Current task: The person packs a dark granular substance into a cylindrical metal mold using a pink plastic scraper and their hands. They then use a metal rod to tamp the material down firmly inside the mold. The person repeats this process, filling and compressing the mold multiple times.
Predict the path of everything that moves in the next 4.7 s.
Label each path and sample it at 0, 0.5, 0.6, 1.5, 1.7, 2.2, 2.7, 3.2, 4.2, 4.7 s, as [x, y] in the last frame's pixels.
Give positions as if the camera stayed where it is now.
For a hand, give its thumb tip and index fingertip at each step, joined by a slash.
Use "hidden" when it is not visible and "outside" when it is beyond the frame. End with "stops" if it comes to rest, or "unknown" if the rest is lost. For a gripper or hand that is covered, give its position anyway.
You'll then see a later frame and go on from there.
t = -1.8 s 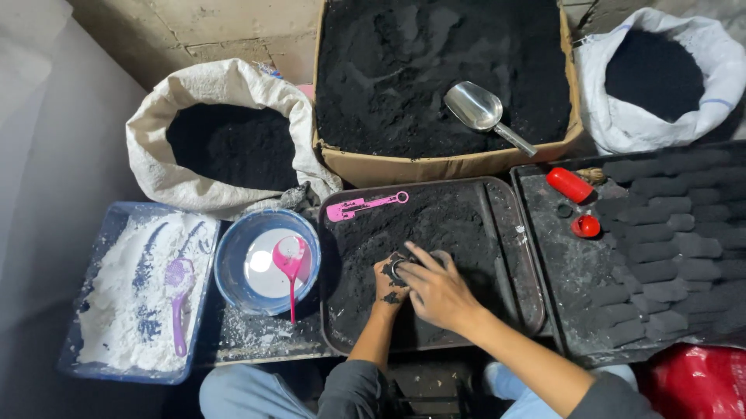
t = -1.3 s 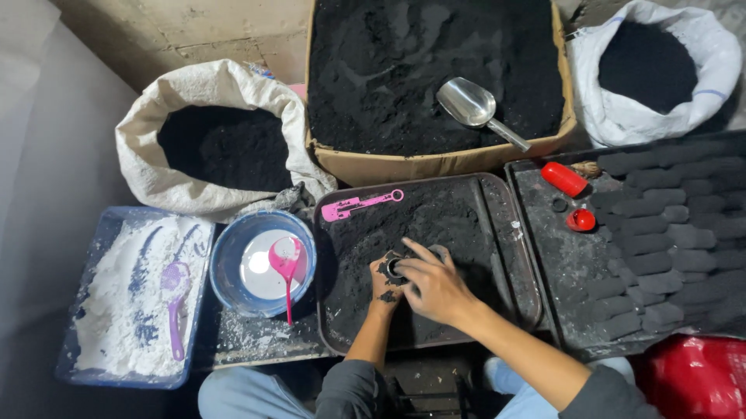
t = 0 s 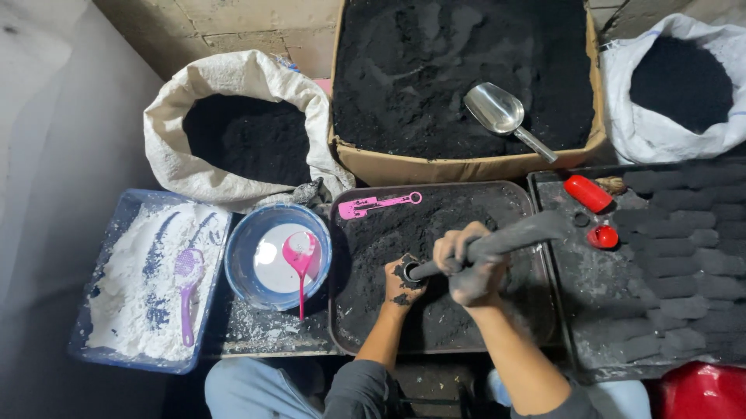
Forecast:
long dark tamping rod: [490, 246] [442, 236] [442, 233] [452, 263] [430, 257] [432, 256] [429, 261] [420, 267] [437, 236] [472, 260]
right hand: [505, 256]/[462, 257] [444, 204]/[452, 260] [444, 204]/[439, 261] [427, 243]/[442, 283] [405, 243]/[415, 269] [402, 233]/[424, 282] [405, 234]/[425, 279] [390, 250]/[410, 280] [412, 214]/[422, 254] [453, 229]/[455, 274]

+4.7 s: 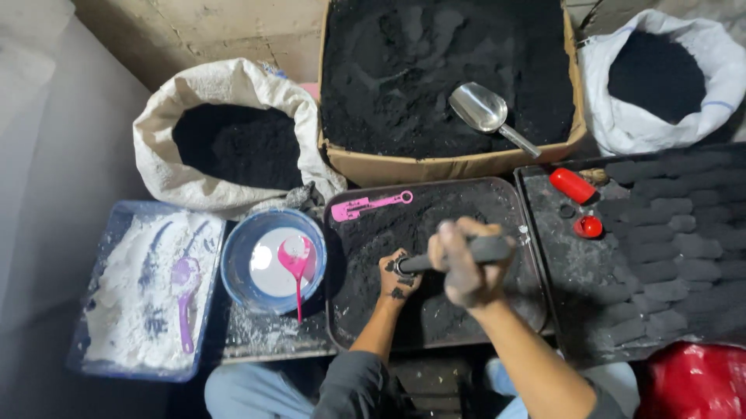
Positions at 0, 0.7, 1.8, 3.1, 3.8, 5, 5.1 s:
long dark tamping rod: [460, 255] [417, 256] [428, 252] [432, 261] [440, 263] [415, 253] [419, 229]
right hand: [443, 226]/[446, 268] [385, 241]/[403, 267] [400, 227]/[414, 266] [405, 238]/[414, 272] [416, 238]/[424, 274] [381, 237]/[396, 264] [390, 217]/[403, 245]

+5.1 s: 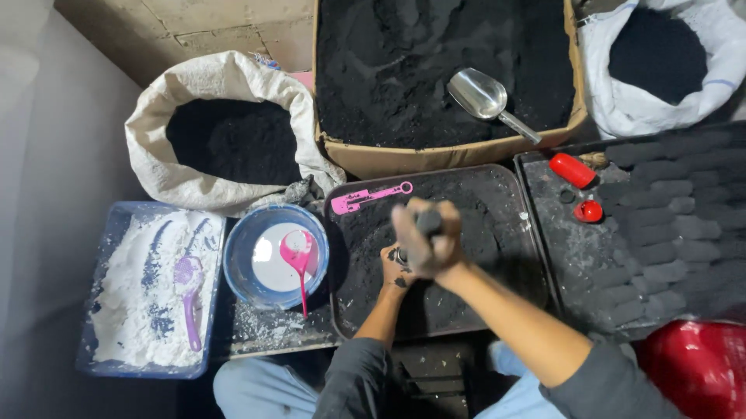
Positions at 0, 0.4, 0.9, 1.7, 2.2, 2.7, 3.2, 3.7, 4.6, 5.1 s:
cylindrical metal mold: [402, 256] [400, 259] [408, 254] [418, 266] [414, 268] [415, 273] stops
long dark tamping rod: [424, 227] [424, 242] [438, 249] [483, 358] [462, 374] [458, 380] [456, 380] [455, 377] [455, 378] [447, 373]
left hand: [427, 259]/[415, 258] [428, 262]/[414, 259] [426, 258]/[415, 255] [424, 265]/[421, 258] [420, 264]/[419, 265] [421, 273]/[421, 275] [420, 274]/[420, 277] stops
right hand: [395, 217]/[409, 244] [400, 223]/[413, 256] [411, 227]/[430, 260] [504, 390]/[501, 386] [474, 406]/[468, 384] [470, 415]/[465, 391] [468, 414]/[462, 393] [466, 412]/[461, 389] [465, 413]/[459, 392] [455, 402]/[450, 380]

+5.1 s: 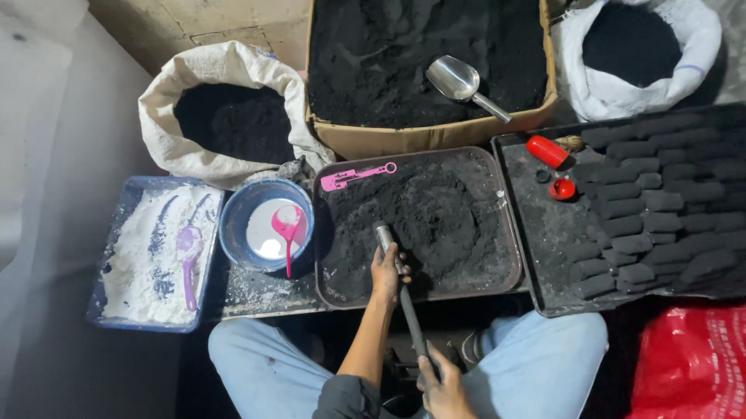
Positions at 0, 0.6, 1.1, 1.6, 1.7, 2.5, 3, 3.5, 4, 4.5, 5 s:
cylindrical metal mold: [387, 242] [383, 240] [382, 243] [386, 254] [380, 255] [341, 238] stops
long dark tamping rod: [415, 331] [407, 328] [406, 326] [409, 327] [405, 331] [473, 228] [466, 224] stops
black cylindrical briquette: hidden [377, 222] [375, 222] [375, 225] [375, 225] [375, 225] [375, 225] [376, 221] [553, 214] [577, 221] [579, 220]
left hand: [394, 245]/[395, 247] [391, 243]/[391, 245] [391, 247]/[390, 250] [395, 259]/[392, 261] [389, 258]/[386, 260] [352, 253]/[327, 236] [347, 249]/[331, 234] stops
right hand: [422, 358]/[421, 341] [413, 356]/[414, 339] [413, 355]/[415, 337] [413, 349]/[414, 333] [412, 357]/[411, 344] [477, 254]/[485, 258] [376, 240]/[387, 215] [369, 227]/[384, 215] [538, 221]/[551, 202] [574, 242]/[568, 226] [583, 239]/[572, 237]

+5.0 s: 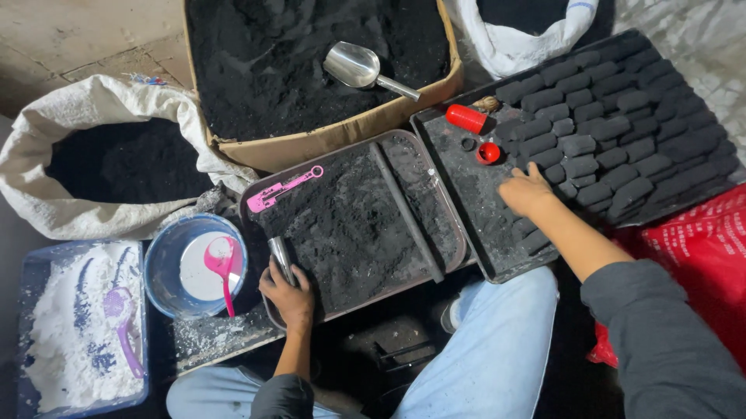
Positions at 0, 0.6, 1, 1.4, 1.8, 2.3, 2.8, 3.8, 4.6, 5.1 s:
cylindrical metal mold: [282, 256] [276, 259] [263, 269] [262, 267] [255, 273] [257, 279] [263, 282] [274, 290] stops
pink plastic scraper: [283, 189] [283, 189] [283, 189] [283, 189] [283, 189] [283, 189] [283, 189] [265, 208] [319, 174] [304, 191]
left hand: [291, 268]/[271, 258] [288, 271]/[265, 262] [278, 277]/[251, 273] [278, 276]/[250, 272] [271, 281]/[243, 279] [269, 290]/[245, 284] [274, 295]/[251, 286] [286, 303]/[265, 293] [278, 304]/[257, 295] [282, 306]/[261, 298]
right hand: [519, 197]/[509, 197] [359, 258]/[374, 212] [314, 215]/[321, 185] [284, 277]/[277, 243] [308, 275]/[297, 270] [319, 223]/[340, 194] [324, 187]/[342, 160] [266, 212]/[267, 206] [322, 175]/[311, 171] [310, 192]/[298, 193]

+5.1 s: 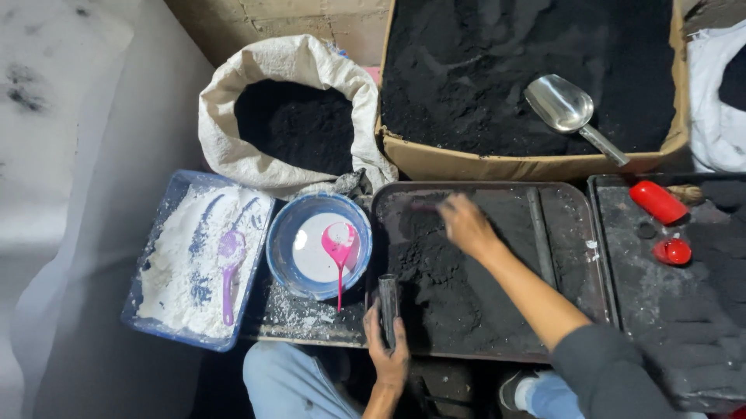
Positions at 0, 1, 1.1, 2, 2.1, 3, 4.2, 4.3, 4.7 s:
cylindrical metal mold: [388, 305] [393, 307] [393, 308] [386, 306] [384, 302] [373, 311] [362, 322] [364, 321] [369, 320]
pink plastic scraper: [441, 207] [490, 205] [477, 202] [418, 222] [432, 244] [434, 234] [410, 282] [417, 274] [475, 343]
left hand: [396, 322]/[378, 304] [400, 325]/[381, 305] [401, 325]/[382, 305] [394, 322]/[375, 304] [391, 316]/[373, 299] [381, 325]/[361, 308] [373, 336]/[351, 321] [375, 336]/[354, 320] [378, 335]/[358, 320]
right hand: [453, 213]/[440, 209] [489, 207]/[483, 199] [473, 207]/[463, 195] [430, 225]/[412, 223] [445, 251]/[425, 245] [445, 243]/[423, 237] [415, 294]/[420, 294] [418, 285]/[410, 283] [473, 345]/[461, 339]

